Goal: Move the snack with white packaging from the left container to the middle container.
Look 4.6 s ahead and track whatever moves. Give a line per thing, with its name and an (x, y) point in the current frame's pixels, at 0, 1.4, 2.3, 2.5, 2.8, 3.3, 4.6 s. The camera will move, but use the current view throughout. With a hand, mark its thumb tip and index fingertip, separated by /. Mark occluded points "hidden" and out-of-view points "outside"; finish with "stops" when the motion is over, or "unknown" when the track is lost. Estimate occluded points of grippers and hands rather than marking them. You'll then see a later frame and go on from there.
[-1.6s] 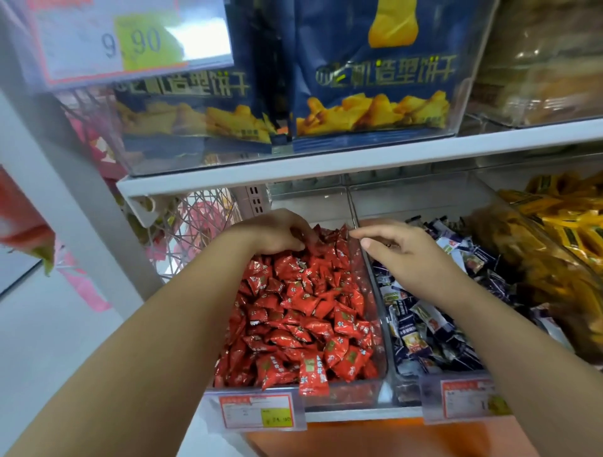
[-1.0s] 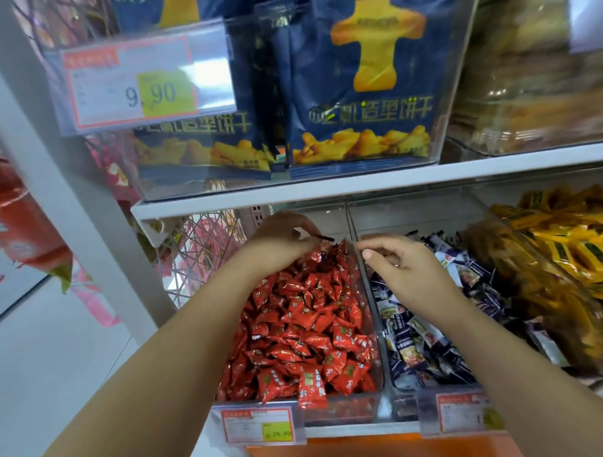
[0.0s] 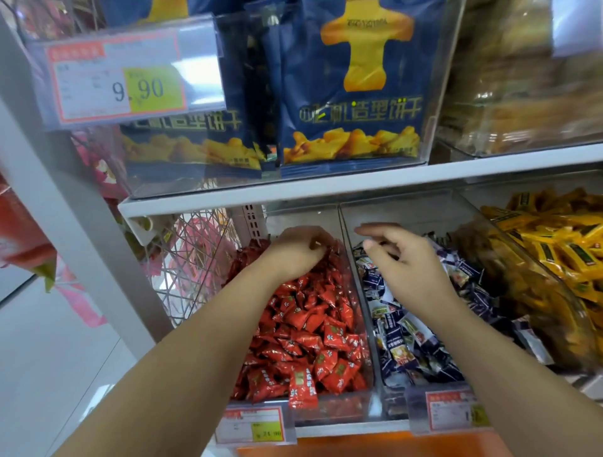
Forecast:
navy and white snack packet: hidden hidden (324, 273) (325, 269) (328, 215) hidden hidden
left hand: (324, 243)/(336, 239) (315, 262)/(318, 277) (319, 278)/(325, 263) (322, 270)/(324, 264) (328, 216)/(328, 214) (333, 252)/(332, 235) (291, 259)/(307, 246)
right hand: (364, 239)/(350, 226) (348, 260)/(330, 249) (347, 259)/(330, 249) (347, 258)/(331, 248) (369, 233)/(357, 226) (352, 252)/(336, 243) (349, 250)/(333, 239)

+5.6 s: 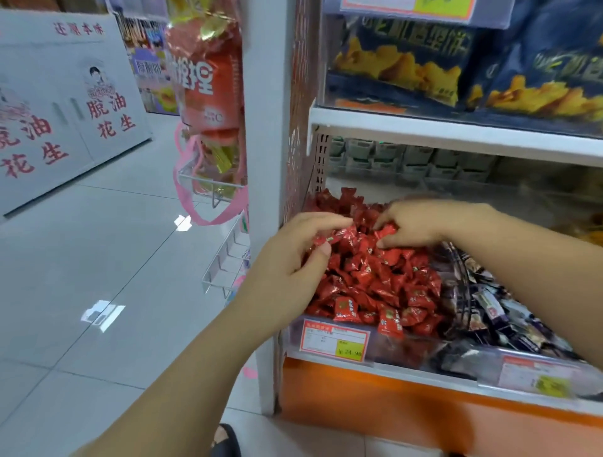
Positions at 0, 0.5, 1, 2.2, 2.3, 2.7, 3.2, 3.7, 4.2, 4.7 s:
navy and white snack packet: hidden hidden hidden hidden hidden hidden hidden (346, 230) (372, 203) hidden
left hand: (330, 240)/(362, 216) (304, 268)/(251, 235) (295, 249)/(254, 216) (297, 247)/(259, 205) (298, 248)/(259, 205) (297, 248)/(259, 207) (295, 246)/(255, 208) (294, 246)/(256, 207) (292, 246)/(257, 209) (296, 254)/(260, 216)
right hand: (371, 243)/(368, 227) (321, 249)/(317, 224) (332, 221)/(329, 215) (334, 240)/(330, 237) (327, 238)/(319, 230) (334, 273)/(325, 270) (341, 236)/(339, 240) (351, 231)/(334, 221) (368, 204)/(363, 188) (418, 211)/(412, 196)

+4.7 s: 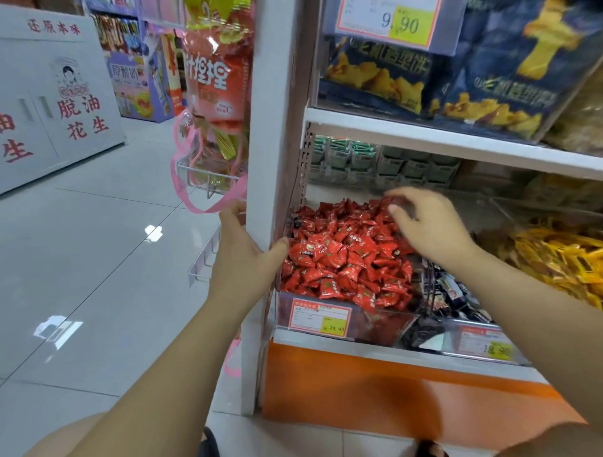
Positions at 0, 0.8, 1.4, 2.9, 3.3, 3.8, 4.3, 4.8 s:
navy and white snack packet: (295, 217) (295, 217) hidden (315, 231) (433, 224) hidden hidden hidden
navy and white snack packet: hidden hidden hidden (300, 232) (300, 232) (300, 232) (308, 231) (305, 214)
left hand: (286, 239)/(255, 203) (291, 239)/(259, 201) (293, 237)/(261, 197) (291, 235)/(259, 199) (285, 241)/(288, 230) (281, 253)/(289, 247) (278, 247)/(285, 241) (277, 247)/(284, 239)
right hand: (390, 205)/(385, 193) (330, 247)/(326, 247) (297, 240)/(287, 236) (321, 224)/(324, 227) (442, 215)/(445, 216) (314, 221)/(306, 211) (307, 234)/(309, 225) (301, 218)/(303, 213)

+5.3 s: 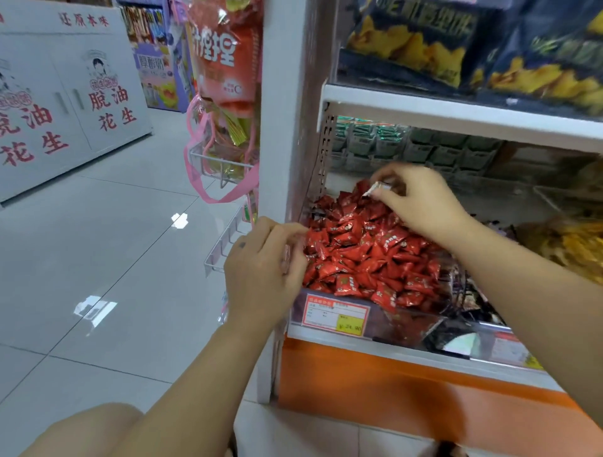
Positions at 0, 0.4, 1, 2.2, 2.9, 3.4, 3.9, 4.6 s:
navy and white snack packet: (317, 209) (317, 208) (316, 205) (356, 187) hidden hidden hidden hidden
left hand: (297, 239)/(305, 228) (301, 247)/(307, 231) (256, 204)/(253, 191) (249, 205)/(258, 187) (300, 239)/(268, 202) (304, 230)/(276, 189) (302, 231)/(282, 196) (301, 233)/(281, 193)
right hand: (372, 187)/(370, 178) (486, 209)/(488, 190) (318, 205)/(312, 201) (347, 188)/(343, 173) (400, 214)/(382, 198) (342, 220)/(313, 219) (335, 234)/(317, 208) (326, 236)/(308, 205)

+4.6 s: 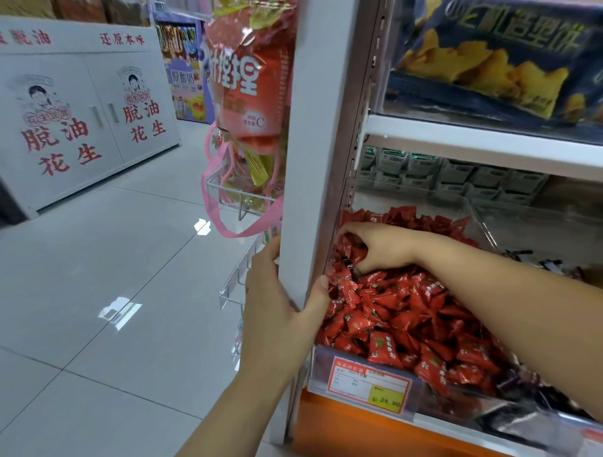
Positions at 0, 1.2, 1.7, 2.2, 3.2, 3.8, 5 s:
navy and white snack packet: (353, 270) (427, 292) (470, 258) hidden hidden hidden hidden
left hand: (326, 281)/(305, 236) (325, 289)/(293, 225) (329, 289)/(284, 219) (329, 298)/(280, 220) (331, 296)/(287, 211) stops
right hand: (352, 272)/(333, 235) (418, 302)/(400, 287) (462, 261)/(459, 251) (440, 262)/(418, 242) (397, 252)/(365, 232) (360, 294)/(355, 286) (375, 280)/(364, 280)

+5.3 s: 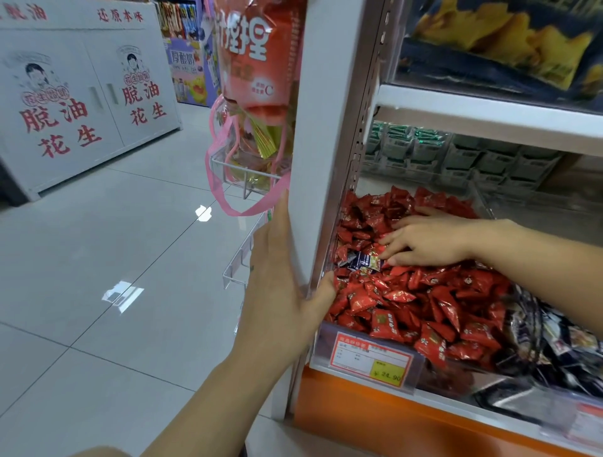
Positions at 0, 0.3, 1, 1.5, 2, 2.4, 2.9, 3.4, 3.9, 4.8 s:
navy and white snack packet: (363, 261) (356, 262) (350, 264) (351, 246) (395, 224) (588, 267) hidden hidden hidden hidden
navy and white snack packet: hidden hidden hidden hidden hidden hidden hidden (351, 266) (351, 266) (346, 244)
left hand: (334, 276)/(291, 187) (334, 275)/(291, 188) (333, 276)/(294, 186) (335, 274)/(292, 186) (333, 275)/(291, 185) (330, 275)/(289, 191) (336, 274)/(291, 185) (335, 271)/(291, 187) (333, 271)/(293, 183) (336, 271)/(302, 181)
right hand: (383, 262)/(372, 258) (362, 266)/(352, 251) (359, 277)/(331, 256) (348, 255)/(338, 245) (384, 231)/(373, 216) (558, 257)/(561, 229) (349, 248)/(337, 243) (372, 273)/(387, 297) (343, 253)/(342, 255) (344, 249)/(339, 238)

